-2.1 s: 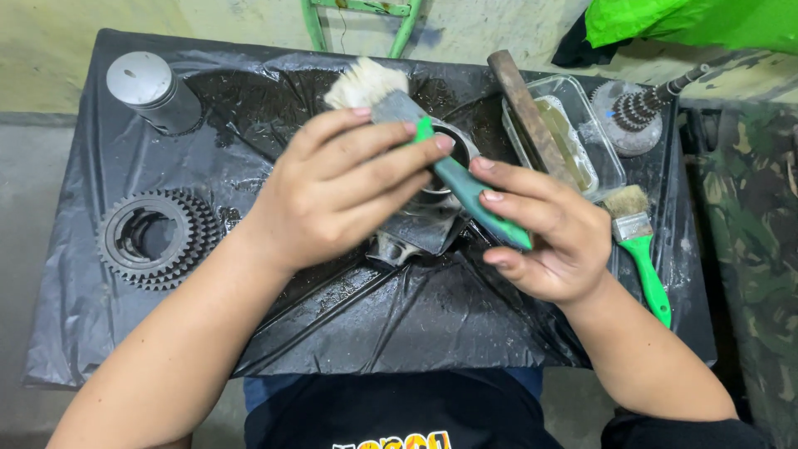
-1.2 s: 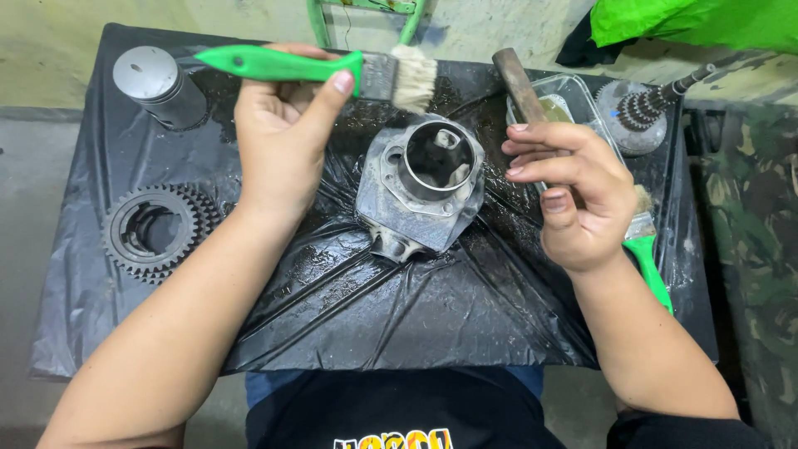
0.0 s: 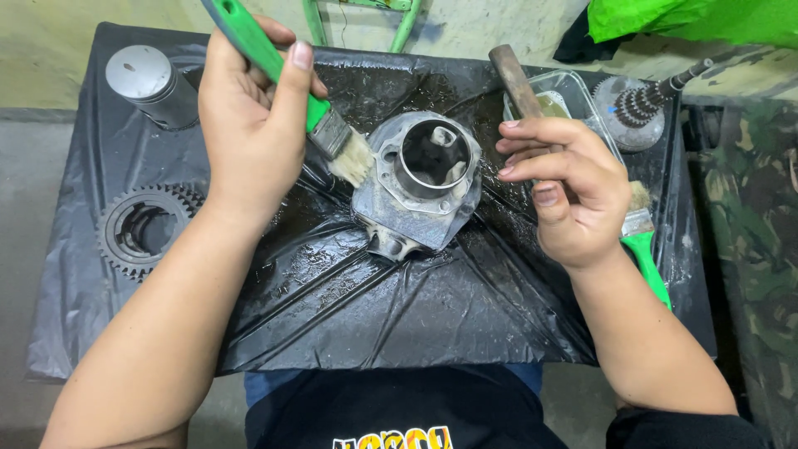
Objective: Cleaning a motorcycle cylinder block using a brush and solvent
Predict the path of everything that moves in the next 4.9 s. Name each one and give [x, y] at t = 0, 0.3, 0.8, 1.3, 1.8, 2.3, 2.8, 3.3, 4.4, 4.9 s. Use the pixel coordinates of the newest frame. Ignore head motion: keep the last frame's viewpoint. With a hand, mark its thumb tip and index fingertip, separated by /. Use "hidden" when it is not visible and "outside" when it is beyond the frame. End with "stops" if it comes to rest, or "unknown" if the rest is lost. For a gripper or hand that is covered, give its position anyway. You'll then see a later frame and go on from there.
green-handled paintbrush: [293, 90] [325, 113] [293, 95] [294, 91] [331, 115] [302, 90] [308, 87] [301, 100] [297, 101] [300, 106]
left hand: [301, 47]/[286, 40] [347, 78]/[338, 78] [281, 33]/[277, 38] [292, 45]/[273, 51] [337, 70]/[326, 72] [297, 43]/[283, 54] [316, 55]/[282, 49] [320, 59]/[277, 50] [310, 53]/[275, 58] [319, 59]/[287, 62]
right hand: [546, 187]/[506, 176] [543, 187]/[504, 176] [543, 184]/[504, 179] [537, 189]/[499, 180] [542, 185]/[505, 170] [539, 184]/[506, 166] [538, 183]/[506, 168] [539, 179]/[507, 167] [484, 154]/[470, 130] [488, 153]/[474, 131]

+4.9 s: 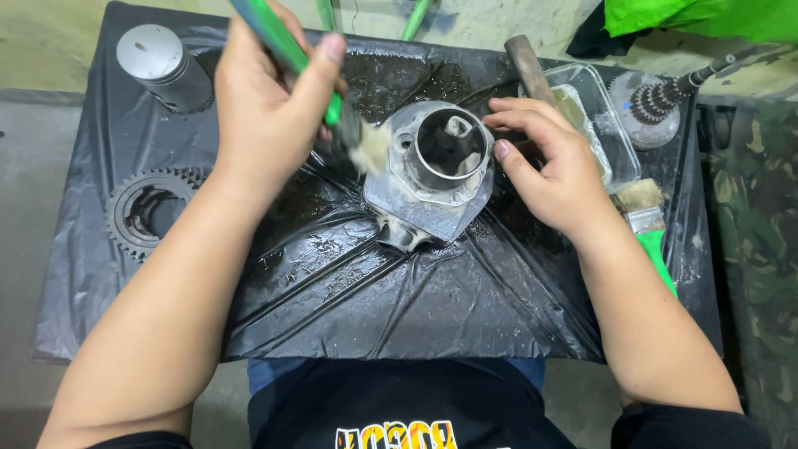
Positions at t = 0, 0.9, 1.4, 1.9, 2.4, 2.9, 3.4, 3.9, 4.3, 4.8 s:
green-handled paintbrush: [314, 90] [323, 99] [316, 88] [297, 96] [408, 123] [441, 154] [609, 87] [595, 90] [556, 143] [535, 153]
left hand: [336, 41]/[302, 43] [344, 53]/[328, 64] [332, 40]/[318, 58] [340, 74]/[316, 65] [423, 168]/[451, 149] [458, 204]/[504, 180] [394, 117]/[402, 73] [387, 104]/[401, 78] [383, 102]/[383, 46] [386, 104]/[394, 58]
right hand: [502, 144]/[488, 122] [498, 144]/[488, 123] [499, 145]/[489, 124] [530, 121]/[517, 105] [489, 231]/[490, 210] [457, 249]/[445, 257] [700, 117]/[697, 104] [715, 101]/[684, 90] [629, 133]/[647, 131] [571, 157]/[552, 141]

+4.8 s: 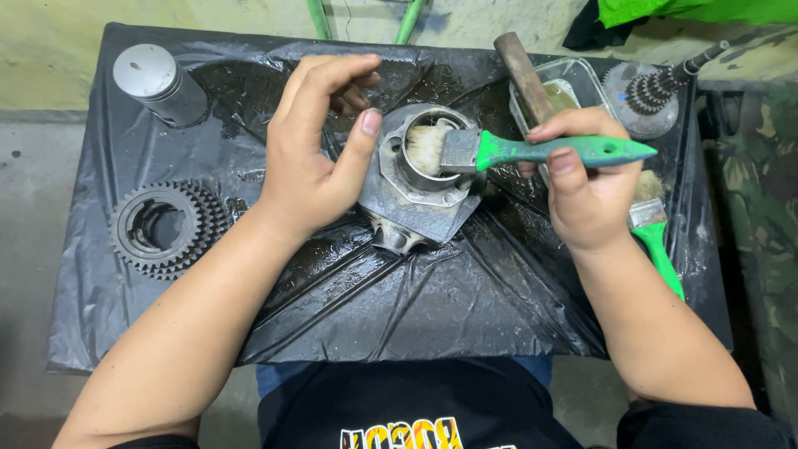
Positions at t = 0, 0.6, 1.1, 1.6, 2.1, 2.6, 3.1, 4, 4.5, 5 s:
green-handled paintbrush: [524, 151] [564, 159] [586, 158] [618, 148] [584, 118] [554, 132] [555, 132] [571, 150] [598, 124] [607, 140]
left hand: [369, 110]/[374, 65] [372, 111]/[374, 65] [370, 109]/[376, 65] [370, 109]/[379, 70] [372, 106]/[393, 93] [375, 106]/[399, 97] stops
right hand: [558, 154]/[542, 138] [617, 162]/[581, 152] [647, 159]/[602, 148] [706, 142]/[653, 133] [685, 110]/[610, 108] [629, 103]/[567, 122] [627, 107]/[587, 122] [633, 115]/[590, 137] [677, 92]/[637, 115] [672, 94]/[618, 133]

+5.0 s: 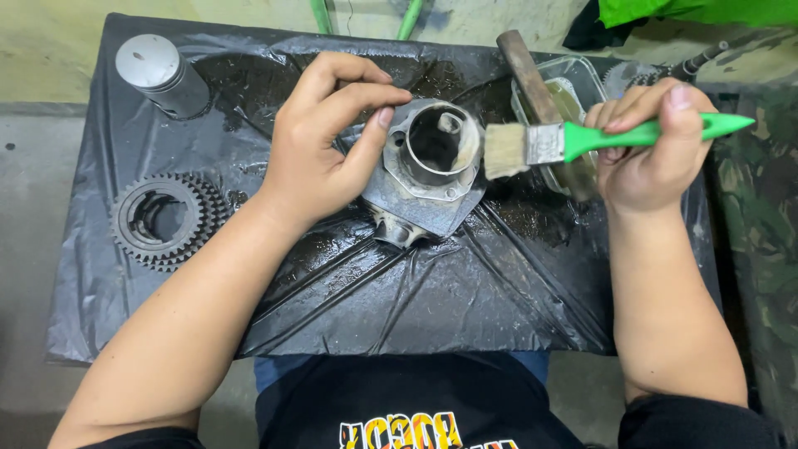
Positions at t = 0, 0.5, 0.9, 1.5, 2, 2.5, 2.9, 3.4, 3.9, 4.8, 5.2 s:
green-handled paintbrush: [608, 137] [556, 132] [613, 159] [530, 204] [531, 196] [535, 205] [596, 145] [566, 169] [578, 160] [551, 210] [546, 205]
left hand: [385, 106]/[405, 95] [385, 105]/[405, 96] [378, 100]/[401, 91] [379, 102]/[403, 92] [382, 102]/[402, 91] [381, 101]/[401, 91] [382, 104]/[403, 91] [384, 102]/[404, 91] [385, 104]/[404, 95] [422, 166]/[428, 125] [428, 180]/[424, 138]
right hand: [673, 93]/[619, 131] [622, 130]/[582, 133] [690, 129]/[610, 155] [549, 181]/[518, 203] [554, 163]/[527, 192] [572, 187]/[535, 204] [647, 118]/[599, 141] [601, 138]/[566, 165] [617, 124]/[577, 156] [596, 186]/[548, 207] [587, 182]/[547, 201]

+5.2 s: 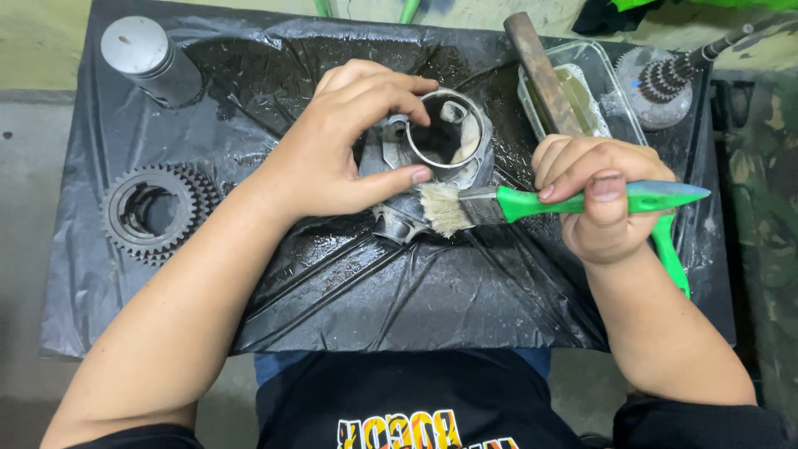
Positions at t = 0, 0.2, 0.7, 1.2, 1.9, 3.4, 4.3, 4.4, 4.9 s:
green-handled paintbrush: [551, 202] [548, 202] [555, 195] [579, 178] [484, 230] [571, 170] [556, 207] [557, 207] [589, 162]
metal motorcycle cylinder block: [426, 162] [427, 162] [424, 162] [431, 145] [427, 144] stops
left hand: [427, 175]/[422, 130] [430, 177]/[418, 128] [428, 171]/[411, 134] [452, 159]/[404, 118] [428, 154]/[409, 108] [433, 155]/[407, 113] stops
right hand: [596, 179]/[551, 197] [592, 178]/[546, 196] [606, 167]/[558, 189] [631, 147]/[584, 165] [487, 228]/[472, 234] [612, 140]/[570, 160] [604, 204]/[555, 203] [591, 221]/[553, 204] [628, 129]/[586, 152]

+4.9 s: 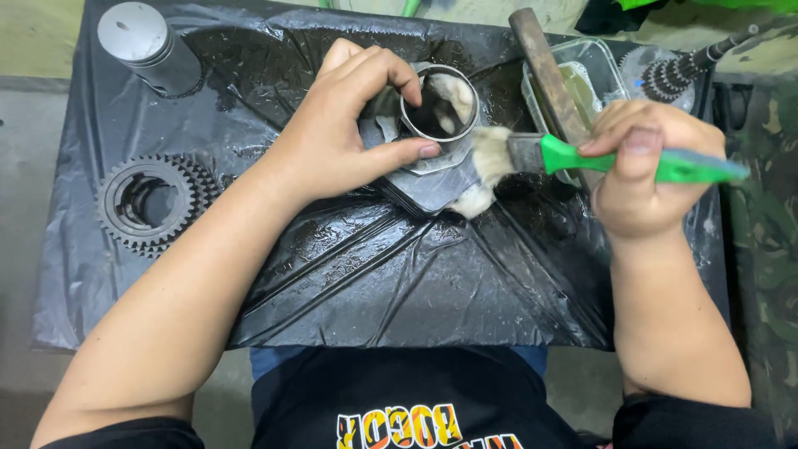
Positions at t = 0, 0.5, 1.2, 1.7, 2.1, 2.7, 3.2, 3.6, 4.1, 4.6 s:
green-handled paintbrush: [596, 160] [565, 158] [593, 155] [583, 173] [565, 185] [577, 179] [573, 179] [563, 185] [554, 182] [552, 188]
right hand: [637, 127]/[592, 150] [608, 114]/[567, 148] [633, 121]/[590, 147] [622, 138]/[580, 166] [604, 166]/[557, 183] [613, 150]/[570, 169] [601, 154]/[563, 175] [595, 167]/[554, 186] [588, 162]/[548, 182] [581, 177]/[541, 182]

